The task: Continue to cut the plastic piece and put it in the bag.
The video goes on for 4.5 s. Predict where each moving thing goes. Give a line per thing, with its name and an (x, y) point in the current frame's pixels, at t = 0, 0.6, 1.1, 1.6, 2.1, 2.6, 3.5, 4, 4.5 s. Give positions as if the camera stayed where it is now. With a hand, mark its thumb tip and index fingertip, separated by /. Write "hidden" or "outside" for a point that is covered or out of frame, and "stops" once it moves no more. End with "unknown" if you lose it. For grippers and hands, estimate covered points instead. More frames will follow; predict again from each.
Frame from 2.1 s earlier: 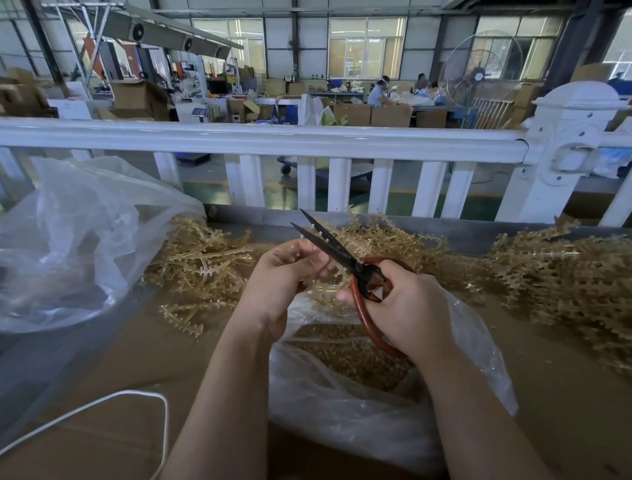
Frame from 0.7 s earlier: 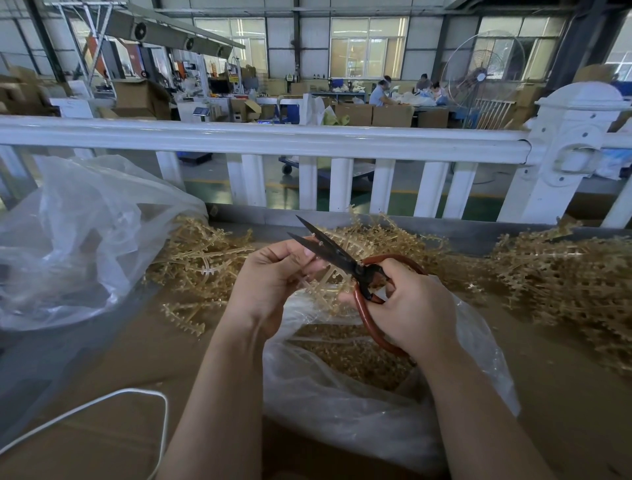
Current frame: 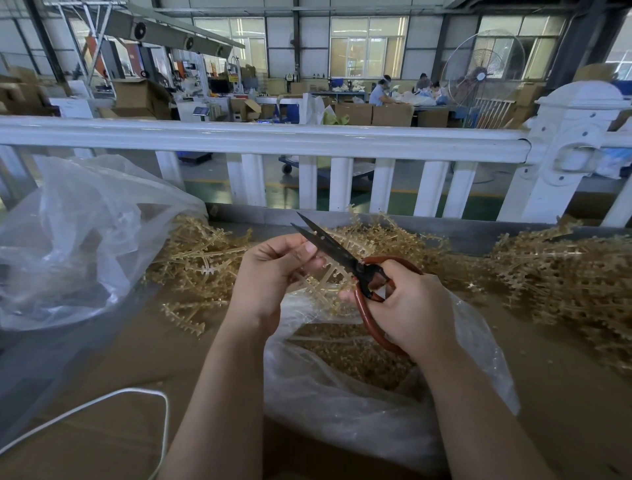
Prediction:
red-handled scissors: (360, 270) (361, 270) (360, 270) (364, 264) (362, 260) (402, 242) (380, 254) (366, 266) (355, 271)
gold plastic sprig: (326, 273) (329, 277) (328, 276) (327, 269) (342, 269) (362, 258) (325, 246) (313, 225) (306, 232)
left hand: (316, 248)/(320, 247) (318, 256)/(323, 260) (319, 255)/(326, 259) (301, 251)/(307, 246) (330, 250)/(335, 247) (356, 270)/(348, 267) (315, 244)/(315, 241) (317, 251)/(313, 234) (315, 253)/(311, 236)
right hand: (342, 289)/(364, 278) (340, 288)/(371, 283) (340, 291)/(374, 290) (350, 279)/(359, 288) (344, 282)/(352, 286) (375, 255)/(386, 278) (356, 269)/(366, 279) (343, 286)/(359, 283) (334, 296)/(353, 279)

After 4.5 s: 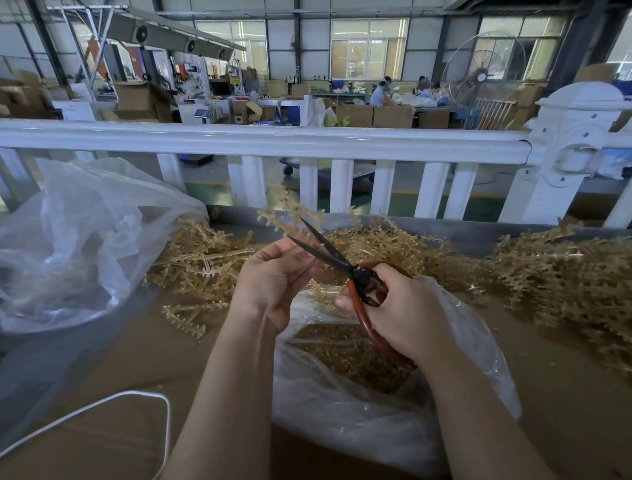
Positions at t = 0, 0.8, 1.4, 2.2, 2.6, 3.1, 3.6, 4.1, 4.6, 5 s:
gold plastic sprig: (306, 235) (310, 239) (313, 241) (314, 244) (317, 242) (317, 233) (314, 230) (318, 237) (318, 235) (324, 241)
left hand: (315, 255)/(311, 238) (315, 255)/(308, 238) (319, 258)/(319, 248) (318, 259)/(314, 254) (319, 251)/(319, 248) (313, 246)/(319, 244) (316, 250)/(319, 250) stops
right hand: (334, 298)/(354, 281) (334, 296)/(354, 287) (333, 294)/(358, 280) (335, 290)/(360, 281) (339, 289)/(364, 289) (336, 297)/(359, 293) (336, 294)/(361, 285) (338, 291)/(366, 290) (335, 290)/(361, 287) (336, 285)/(353, 291)

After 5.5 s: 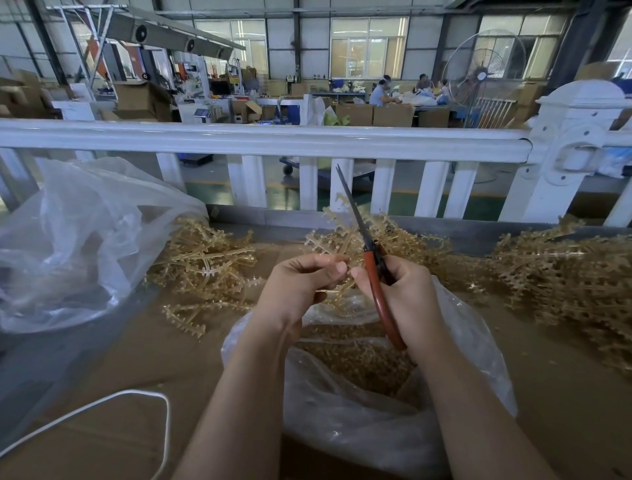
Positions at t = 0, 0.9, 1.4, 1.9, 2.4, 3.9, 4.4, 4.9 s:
red-handled scissors: (372, 251) (360, 266) stops
gold plastic sprig: (346, 249) (344, 241) (339, 250) (342, 251) (346, 251) (339, 268) stops
left hand: (347, 266)/(347, 262) (319, 245)/(323, 250) (321, 251)/(325, 254) (323, 247)/(327, 251) (325, 254)/(328, 248) (325, 258)/(328, 256) (329, 257)/(334, 257) (326, 248)/(323, 248)
right hand: (348, 270)/(354, 276) (339, 290)/(360, 279) (336, 293)/(371, 288) (336, 289)/(365, 282) (336, 288)/(364, 279) (336, 292)/(361, 278) (334, 291)/(360, 280) (333, 296)/(360, 283)

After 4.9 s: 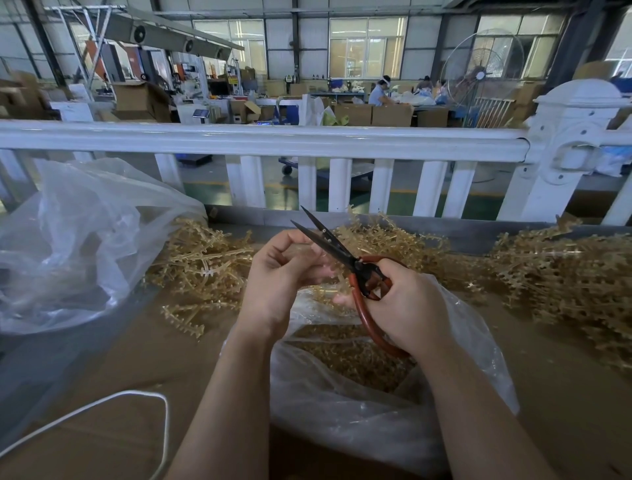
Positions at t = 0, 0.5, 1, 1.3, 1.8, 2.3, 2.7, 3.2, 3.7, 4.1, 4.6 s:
red-handled scissors: (358, 266) (354, 272) (354, 273) (354, 272) (372, 257) (394, 243) (396, 240) (405, 237) (401, 238) (404, 236) (407, 234)
gold plastic sprig: (332, 271) (329, 277) (330, 278) (330, 277) (337, 265) (357, 267) (354, 268) (354, 261) (364, 275) (368, 271) (362, 265)
left hand: (322, 248)/(320, 248) (315, 252)/(315, 255) (317, 259)/(322, 252) (317, 256)/(324, 254) (303, 249)/(300, 247) (335, 275)/(334, 271) (344, 266)/(333, 259) (370, 293)/(340, 251) (375, 296)/(367, 294) (390, 298)/(384, 292) (376, 292)/(379, 286)
right hand: (330, 295)/(357, 283) (335, 296)/(350, 279) (347, 286)/(355, 289) (348, 286)/(355, 290) (357, 280)/(359, 284) (370, 254)/(376, 279) (369, 255)/(377, 276) (371, 252)/(379, 269) (369, 251)/(377, 267) (371, 248)/(373, 260) (375, 249)/(370, 257)

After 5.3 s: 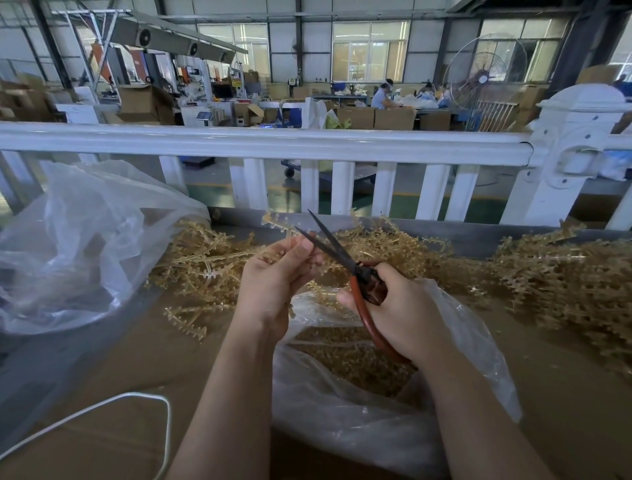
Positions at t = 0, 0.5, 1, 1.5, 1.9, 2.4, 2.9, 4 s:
gold plastic sprig: (305, 251) (301, 255) (301, 256) (307, 258) (307, 258) (312, 260) stops
left hand: (312, 245)/(316, 242) (314, 247)/(320, 251) (311, 248)/(318, 252) (317, 257)/(318, 259) (315, 255)/(321, 259) (321, 261)/(325, 265) (326, 262)/(328, 266) (308, 253)/(313, 260)

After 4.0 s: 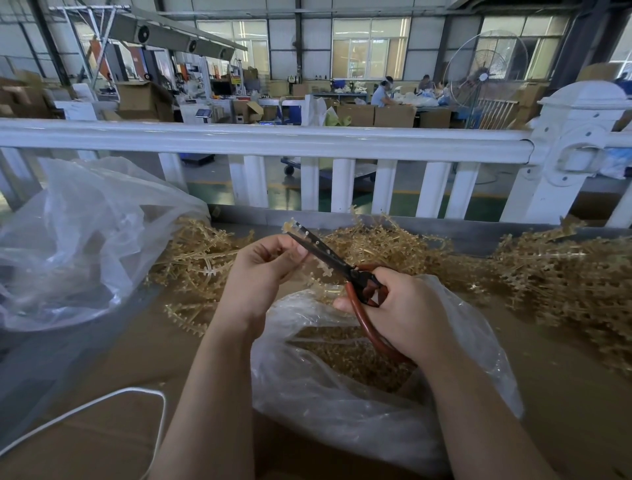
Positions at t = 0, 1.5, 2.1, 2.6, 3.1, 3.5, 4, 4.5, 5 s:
gold plastic sprig: (316, 259) (323, 268) stops
left hand: (308, 249)/(313, 256) (318, 256)/(327, 255) (318, 255)/(318, 252) (309, 252)/(319, 251) (320, 259)/(330, 253) (322, 257)/(330, 258) (310, 252)/(317, 242) (307, 250)/(318, 248) (311, 251)/(321, 251)
right hand: (334, 299)/(352, 289) (336, 296)/(356, 282) (335, 297)/(358, 289) (338, 295)/(360, 280) (336, 295)/(360, 282) (336, 295)/(358, 284) (336, 295)/(358, 287) (338, 292)/(362, 280) (338, 293)/(362, 280)

